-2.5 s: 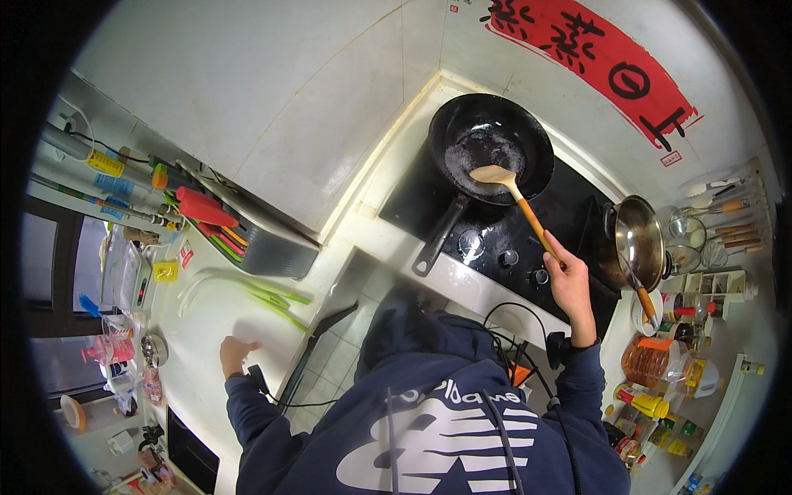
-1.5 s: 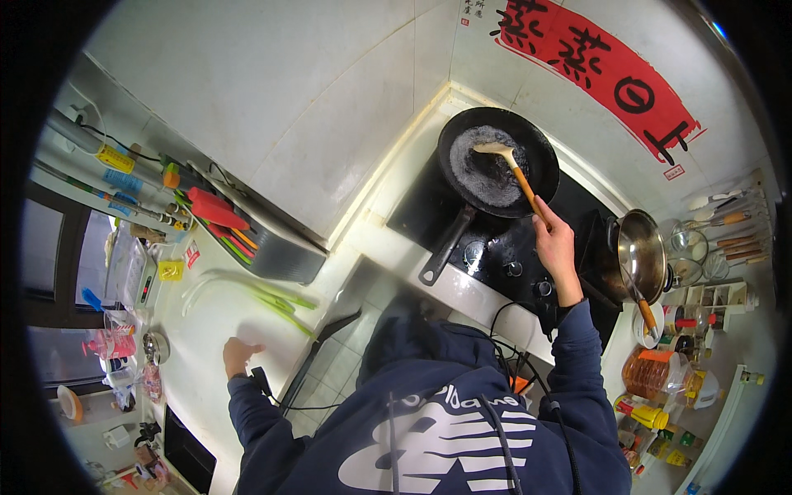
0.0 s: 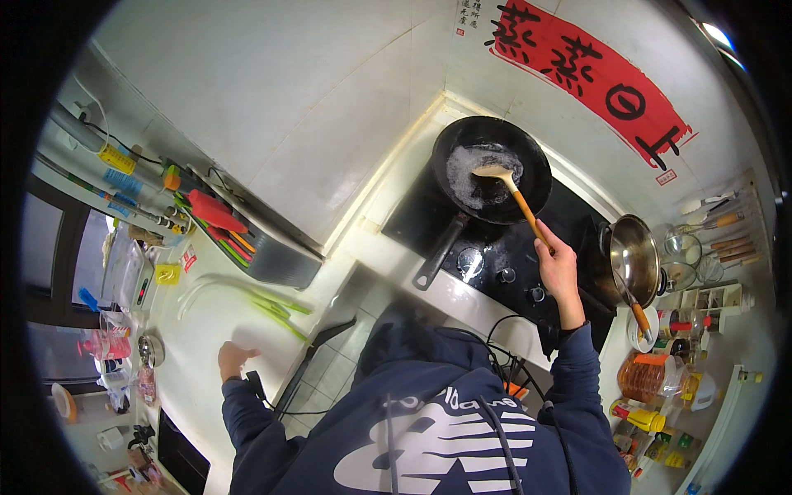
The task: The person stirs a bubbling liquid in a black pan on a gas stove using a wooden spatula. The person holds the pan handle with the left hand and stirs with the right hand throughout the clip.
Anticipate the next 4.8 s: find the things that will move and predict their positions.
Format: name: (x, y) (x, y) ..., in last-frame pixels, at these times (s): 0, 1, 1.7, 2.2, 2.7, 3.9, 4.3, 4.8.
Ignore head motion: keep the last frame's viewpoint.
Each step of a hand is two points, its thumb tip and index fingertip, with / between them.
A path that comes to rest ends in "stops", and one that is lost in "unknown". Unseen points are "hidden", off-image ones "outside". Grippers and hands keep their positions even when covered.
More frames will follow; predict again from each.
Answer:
wooden spatula: (521, 202) (531, 226) (509, 197) (510, 198) (537, 234) (516, 196) (534, 231) (520, 210)
right hand: (538, 242)/(540, 222) (555, 271)/(556, 250) (528, 239)/(530, 220) (528, 239)/(530, 219) (562, 279)/(562, 259) (534, 238)/(536, 218) (560, 274)/(560, 253) (540, 255)/(543, 234)

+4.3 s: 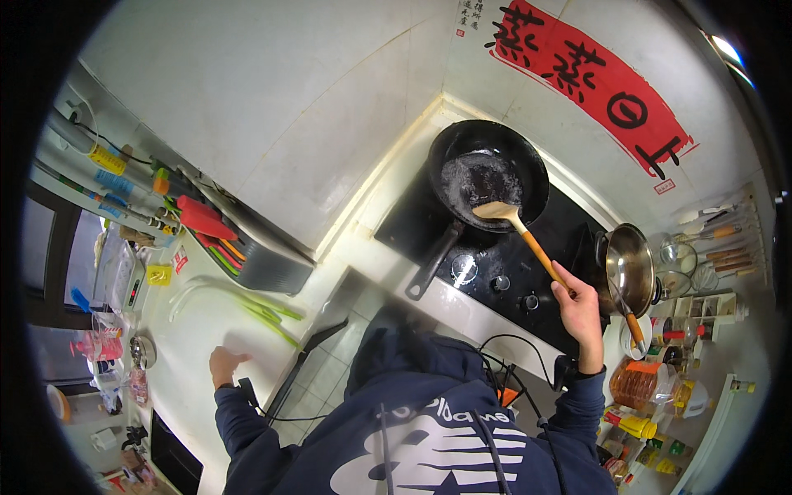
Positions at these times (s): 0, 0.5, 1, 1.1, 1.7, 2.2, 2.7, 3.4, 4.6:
wooden spatula: (530, 240) (516, 218) (506, 177) (504, 182) (524, 234) (518, 225) (507, 183) (518, 230) (506, 185)
right hand: (555, 284)/(555, 263) (535, 264)/(538, 243) (522, 217)/(525, 199) (519, 223)/(522, 204) (549, 279)/(550, 258) (536, 271)/(539, 250) (523, 220)/(526, 201) (540, 273)/(542, 252) (520, 223)/(522, 205)

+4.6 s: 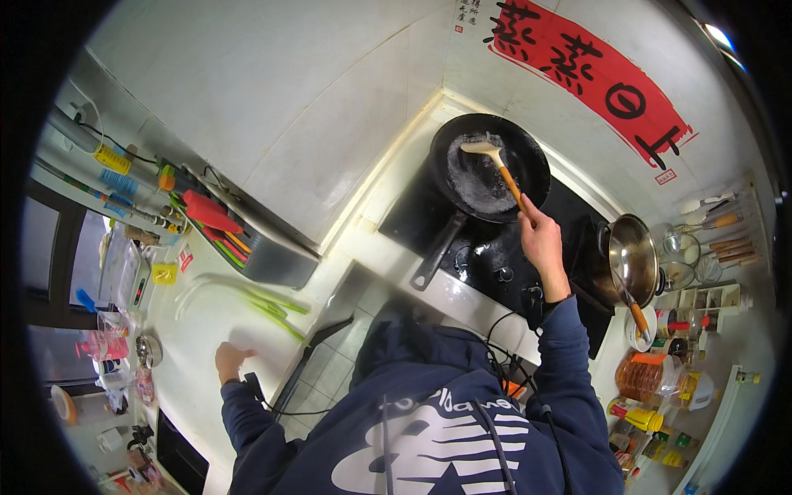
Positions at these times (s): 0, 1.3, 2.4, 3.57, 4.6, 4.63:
wooden spatula: (507, 177) (511, 193) (530, 233) (509, 193) stops
right hand: (522, 214)/(523, 196) (529, 234)/(530, 216) (559, 279)/(560, 258) (525, 234)/(527, 215) stops

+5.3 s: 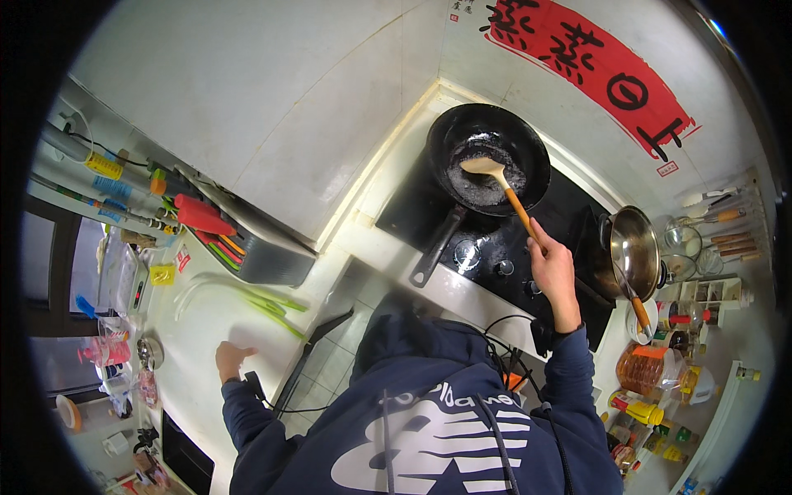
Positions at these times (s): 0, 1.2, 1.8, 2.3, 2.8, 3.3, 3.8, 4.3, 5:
wooden spatula: (512, 197) (505, 167) (516, 213) (529, 221) (503, 173) (512, 196) (538, 227) (501, 186) (528, 203)
right hand: (531, 240)/(532, 219) (523, 208)/(524, 191) (540, 261)/(541, 239) (556, 267)/(557, 245) (522, 213)/(525, 194) (531, 238)/(532, 218) (570, 274)/(570, 252) (523, 230)/(525, 209) (547, 249)/(552, 229)

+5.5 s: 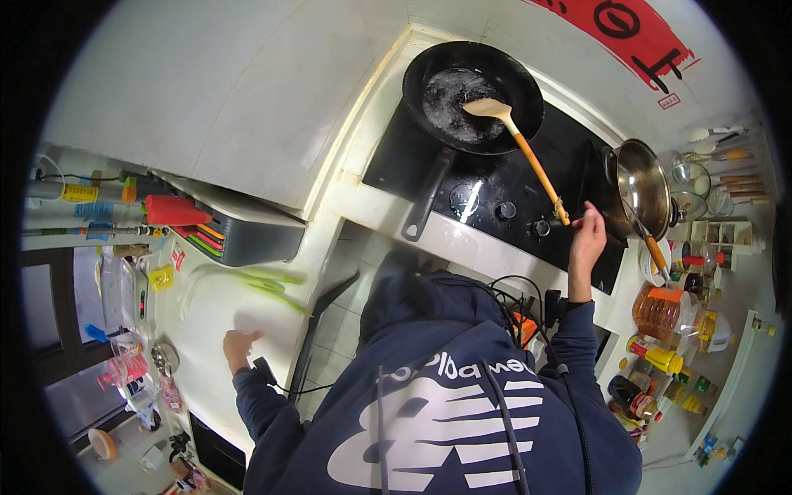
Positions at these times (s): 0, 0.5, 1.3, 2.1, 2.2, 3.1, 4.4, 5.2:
right hand: (589, 207)/(585, 201) (499, 218)/(509, 205) (525, 248)/(533, 240) (532, 287)/(546, 282) (533, 286)/(548, 282) (526, 285)/(541, 282) stops

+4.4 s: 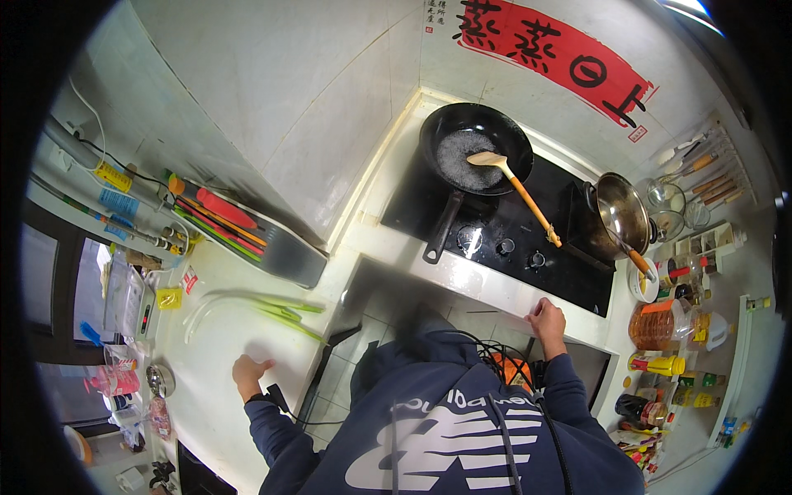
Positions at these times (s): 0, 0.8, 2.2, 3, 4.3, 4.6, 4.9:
wooden spatula: (520, 188) (520, 188) (504, 185) (544, 156) (526, 169) (503, 159) (500, 177)
right hand: (526, 318)/(539, 314) (527, 318)/(538, 314) (535, 213)/(534, 202) (555, 190)/(556, 184) (558, 198)/(549, 181) (536, 178)/(535, 176) (535, 187)/(529, 183)

